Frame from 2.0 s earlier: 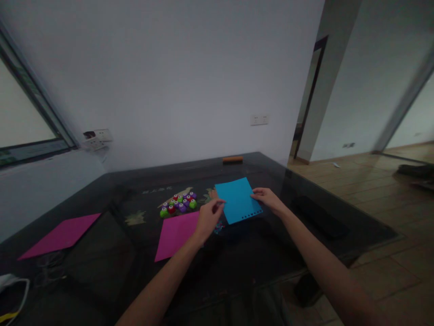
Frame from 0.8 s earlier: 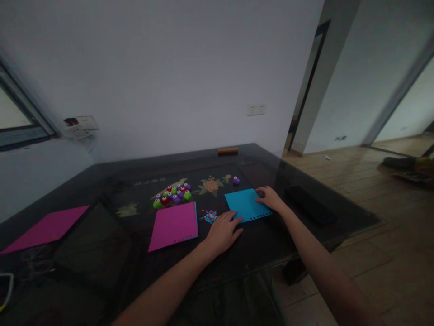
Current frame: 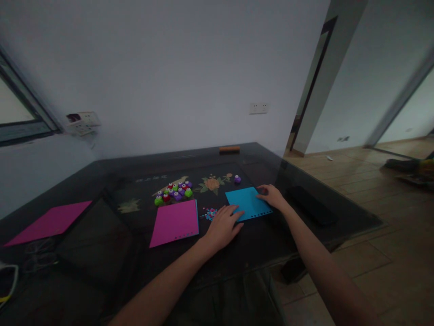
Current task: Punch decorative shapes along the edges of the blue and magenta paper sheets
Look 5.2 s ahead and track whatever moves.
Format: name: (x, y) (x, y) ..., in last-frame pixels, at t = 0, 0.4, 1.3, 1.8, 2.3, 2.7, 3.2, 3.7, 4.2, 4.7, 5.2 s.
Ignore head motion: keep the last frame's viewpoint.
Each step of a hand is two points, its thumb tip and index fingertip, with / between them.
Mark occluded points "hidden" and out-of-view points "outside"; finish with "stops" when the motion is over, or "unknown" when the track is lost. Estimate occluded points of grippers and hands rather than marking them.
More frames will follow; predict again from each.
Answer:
magenta paper sheet: (176, 222) (176, 222) (176, 222) (175, 219) (175, 218) (175, 215) (175, 210) (175, 210) (192, 183) (209, 179) (212, 184)
left hand: (242, 224)/(246, 213) (203, 218)/(211, 215) (164, 244)/(174, 232) (165, 239)/(174, 228) (166, 238)/(174, 229) (162, 235)/(171, 230) (152, 216)/(157, 209) (159, 222)/(162, 213) (174, 197)/(175, 189) (192, 192)/(187, 179) (196, 196)/(196, 195)
right hand: (258, 195)/(258, 189) (250, 191)/(248, 187) (192, 236)/(186, 229) unknown

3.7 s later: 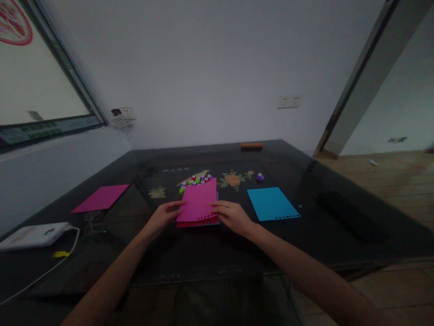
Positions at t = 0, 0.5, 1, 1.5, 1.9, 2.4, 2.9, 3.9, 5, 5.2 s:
magenta paper sheet: (199, 201) (217, 176) (233, 174) (237, 179) (237, 180) (240, 175) (239, 175) (241, 173) (244, 170) (243, 170)
small red craft punch: (190, 188) (190, 188) (190, 188) (190, 188) (190, 188) (190, 188) (190, 186) (204, 184) (224, 191) (224, 192)
left hand: (185, 210)/(187, 202) (200, 188)/(200, 181) (216, 185)/(211, 173) (220, 190)/(219, 189) (219, 188)/(220, 187) (187, 185)/(188, 184) (191, 188)/(189, 187) (207, 182)/(208, 182) (223, 192)/(225, 188) (224, 193)/(225, 190)
right hand: (219, 213)/(209, 213) (240, 180)/(241, 174) (246, 181)/(244, 177) (244, 189)/(242, 185) (243, 190)/(242, 185) (245, 185)/(245, 181) (244, 186)/(244, 182) (244, 184)/(244, 179) stops

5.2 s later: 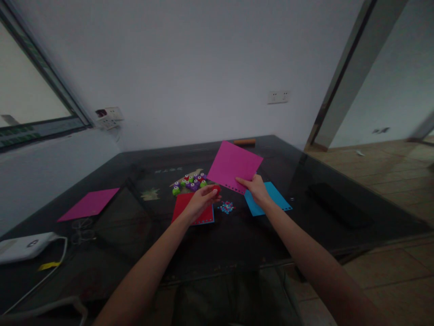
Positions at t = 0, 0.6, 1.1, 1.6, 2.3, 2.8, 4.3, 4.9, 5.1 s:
right hand: (236, 178)/(237, 173) (234, 179)/(235, 175) (233, 180)/(235, 176) (232, 182)/(233, 179) (228, 185)/(231, 176) stops

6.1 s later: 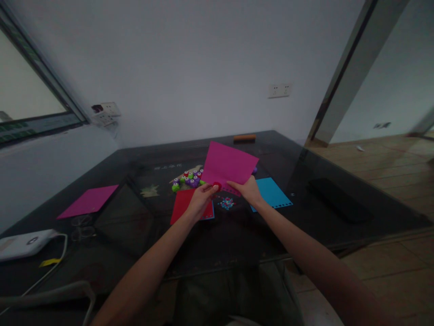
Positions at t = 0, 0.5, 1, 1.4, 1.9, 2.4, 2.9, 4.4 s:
magenta paper sheet: (229, 167) (228, 167) (228, 167) (228, 167) (228, 168) (228, 168) (229, 167) (240, 160)
small red craft punch: (217, 187) (216, 187) (216, 186) (216, 186) (216, 187) (216, 186) (216, 187) (226, 182)
left hand: (219, 187)/(218, 186) (218, 187)/(218, 185) (218, 187)/(218, 186) (219, 187)/(218, 186) (218, 187)/(217, 186) (218, 188)/(217, 186) (219, 188)/(218, 184) (229, 184)/(229, 183)
right hand: (227, 181)/(231, 171) (227, 182)/(231, 172) (227, 182)/(231, 171) (227, 182)/(230, 171) (227, 182)/(230, 171) (227, 182)/(231, 171) (227, 182)/(230, 171) (225, 195)/(224, 185)

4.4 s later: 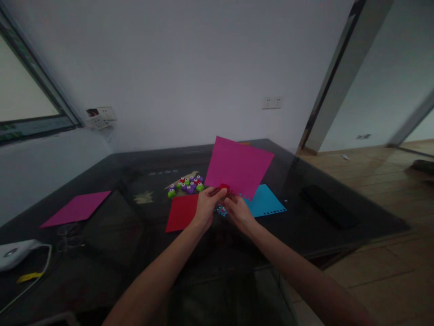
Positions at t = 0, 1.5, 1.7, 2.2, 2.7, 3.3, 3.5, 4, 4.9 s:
magenta paper sheet: (237, 168) (229, 177) (230, 177) (231, 178) (231, 178) (244, 208) (249, 222) (256, 233) (235, 236)
small red craft punch: (224, 188) (218, 195) (219, 196) (220, 197) (221, 197) (221, 192) (222, 196) (229, 211) (232, 219)
left hand: (227, 191)/(226, 189) (221, 196)/(220, 193) (222, 197)/(221, 195) (223, 198)/(221, 196) (223, 199)/(222, 196) (225, 206)/(215, 196) (224, 209)/(216, 203) (224, 219)/(228, 214) (228, 226)/(235, 217)
right hand: (223, 202)/(221, 192) (234, 191)/(233, 185) (233, 193)/(231, 189) (233, 193)/(232, 189) (233, 193)/(232, 189) (245, 200)/(235, 198) (246, 206)/(238, 196) (249, 211)/(243, 207) (243, 220)/(236, 220)

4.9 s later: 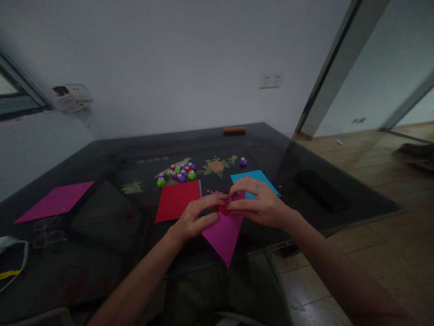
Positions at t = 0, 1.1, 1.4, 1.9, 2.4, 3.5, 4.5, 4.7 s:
magenta paper sheet: (226, 226) (231, 234) (231, 236) (235, 238) (236, 233) (236, 237) (240, 240) (241, 242)
small red craft punch: (223, 208) (225, 209) (226, 209) (228, 212) (229, 215) (230, 219) stops
left hand: (218, 216)/(226, 207) (220, 218)/(229, 208) (220, 220)/(230, 210) (221, 221)/(233, 211) (219, 221)/(232, 214) (227, 223)/(233, 218) stops
right hand: (235, 209)/(227, 210) (231, 212)/(229, 205) (230, 216)/(227, 200) (234, 207)/(234, 209) (233, 208)/(235, 211) (234, 212)/(236, 215) stops

